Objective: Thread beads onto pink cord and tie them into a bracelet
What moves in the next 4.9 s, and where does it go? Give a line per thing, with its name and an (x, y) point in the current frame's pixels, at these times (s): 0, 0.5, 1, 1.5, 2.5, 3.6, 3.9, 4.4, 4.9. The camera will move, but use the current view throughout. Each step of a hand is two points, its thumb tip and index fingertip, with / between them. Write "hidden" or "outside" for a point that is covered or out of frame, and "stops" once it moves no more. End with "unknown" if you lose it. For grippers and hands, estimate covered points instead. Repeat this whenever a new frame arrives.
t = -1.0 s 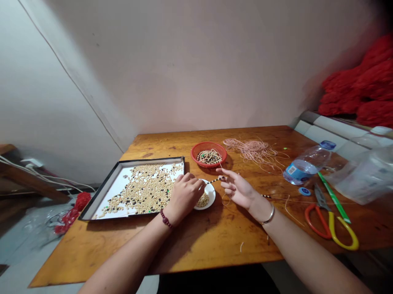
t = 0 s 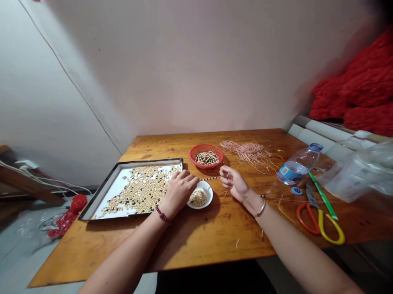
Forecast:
right hand: (222, 169)/(225, 173) (215, 182)/(214, 177) (215, 177)/(215, 180) (215, 177)/(215, 180) (223, 171)/(216, 175) (218, 180)/(217, 180) stops

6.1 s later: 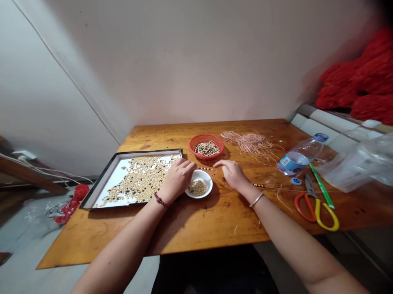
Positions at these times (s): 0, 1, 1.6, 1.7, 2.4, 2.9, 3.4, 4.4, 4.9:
pink cord strung with black and gold beads: (211, 169) (208, 167) (207, 171) (207, 170) (206, 170) (214, 179) (236, 181) (246, 184) (212, 178)
left hand: (193, 170)/(196, 171) (191, 169)/(194, 171) (193, 173)/(195, 174) (192, 172)/(194, 173) (190, 171)/(192, 173) (190, 169)/(192, 171) (192, 168)/(192, 170) (193, 169)/(192, 171) (207, 175)/(208, 177)
right hand: (223, 167)/(215, 168) (224, 166)/(220, 171) (210, 174)/(211, 173) (212, 172)/(212, 173) (213, 170)/(210, 169) (215, 166)/(214, 169) (204, 182)/(200, 180) (212, 174)/(212, 175) (208, 174)/(209, 176)

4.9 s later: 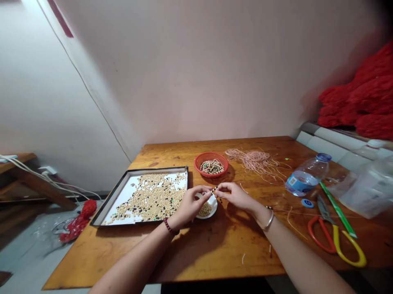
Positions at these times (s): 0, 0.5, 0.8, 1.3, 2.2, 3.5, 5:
pink cord strung with black and gold beads: (218, 197) (211, 188) (206, 185) (228, 201) (244, 201) (220, 188) (228, 202)
left hand: (212, 194)/(214, 195) (208, 188)/(208, 193) (204, 185)/(204, 189) (209, 193)/(207, 198) (214, 196)/(214, 200) (211, 194)/(212, 195) (198, 192)/(204, 190)
right hand: (214, 193)/(215, 195) (216, 199)/(216, 202) (220, 201)/(222, 204) (229, 188)/(230, 192) (213, 193)/(217, 200) (226, 178)/(224, 181) (224, 180)/(224, 185)

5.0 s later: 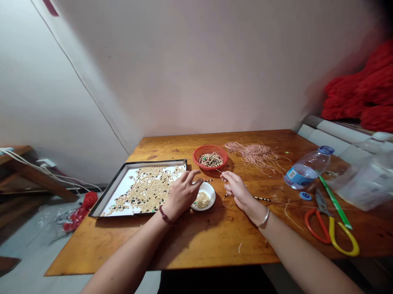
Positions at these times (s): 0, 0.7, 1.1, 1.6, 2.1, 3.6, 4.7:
pink cord strung with black and gold beads: (226, 194) (226, 195) (226, 196) (248, 196) stops
left hand: (196, 184)/(201, 183) (195, 183)/(201, 182) (193, 183)/(200, 181) (203, 180)/(202, 181) (204, 179)/(200, 183) (202, 181)/(201, 183) (199, 183)/(200, 183)
right hand: (222, 173)/(222, 178) (225, 170)/(226, 174) (215, 179)/(216, 182) (211, 185)/(213, 191) (211, 184)/(209, 188) (208, 187)/(205, 192) (207, 188)/(204, 193)

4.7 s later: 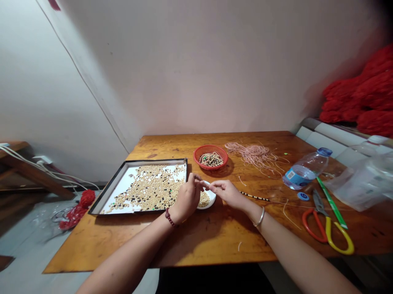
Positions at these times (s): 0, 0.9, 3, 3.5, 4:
pink cord strung with black and gold beads: (248, 194) (230, 194) (238, 193) (248, 191) (247, 191)
left hand: (201, 182)/(201, 182) (207, 187)/(206, 187) (207, 182)/(206, 184) (210, 182)/(207, 183) (210, 183)/(208, 184)
right hand: (208, 187)/(205, 192) (220, 174)/(222, 183) (237, 166)/(233, 166) unknown

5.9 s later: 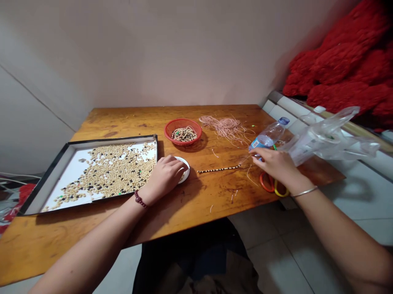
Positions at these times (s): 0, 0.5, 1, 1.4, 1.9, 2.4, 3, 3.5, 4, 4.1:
left hand: (184, 170)/(185, 170) (162, 153)/(162, 155) (176, 146)/(174, 150) (181, 163)/(183, 162) (189, 166)/(188, 169) (190, 179)/(189, 182) (170, 207)/(171, 207) (167, 208)/(169, 209) (172, 204)/(172, 204) (171, 203)/(171, 203)
right hand: (255, 157)/(251, 153) (249, 158)/(245, 155) (254, 157)/(252, 150) (250, 163)/(249, 165) (239, 157)/(240, 161) (239, 158)/(238, 161) (230, 147)/(228, 152) (218, 185)/(214, 188) (269, 183)/(279, 181) (271, 184)/(281, 181)

